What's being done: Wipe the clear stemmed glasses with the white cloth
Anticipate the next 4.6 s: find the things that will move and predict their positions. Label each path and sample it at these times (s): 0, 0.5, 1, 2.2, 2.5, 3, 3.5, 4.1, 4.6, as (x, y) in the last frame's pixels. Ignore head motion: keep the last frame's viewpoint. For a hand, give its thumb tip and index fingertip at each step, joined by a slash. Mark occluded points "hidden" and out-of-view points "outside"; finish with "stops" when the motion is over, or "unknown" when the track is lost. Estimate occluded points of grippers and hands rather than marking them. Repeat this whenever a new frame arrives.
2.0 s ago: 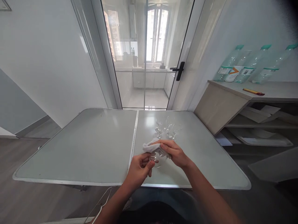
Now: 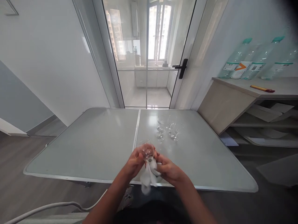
clear stemmed glass: (148, 153) (142, 155) (141, 159) (157, 161) (159, 142) (170, 137) stops
white cloth: (149, 174) (165, 149) (156, 155) (164, 150) (178, 155) (185, 161) (175, 171) (149, 155) (150, 155)
left hand: (143, 153)/(155, 149) (147, 164)/(147, 146) (152, 172)/(146, 148) (166, 171)/(160, 150) (166, 146)/(160, 135) (175, 143)/(170, 134) (161, 146)/(157, 150) (145, 152)/(146, 154) (145, 152)/(145, 155)
right hand: (151, 165)/(148, 164) (170, 151)/(168, 145) (160, 150)/(152, 146) (157, 151)/(160, 150) (179, 149)/(180, 148) (185, 152)/(186, 151) (167, 160)/(168, 164) (148, 156)/(148, 156) (148, 156)/(149, 157)

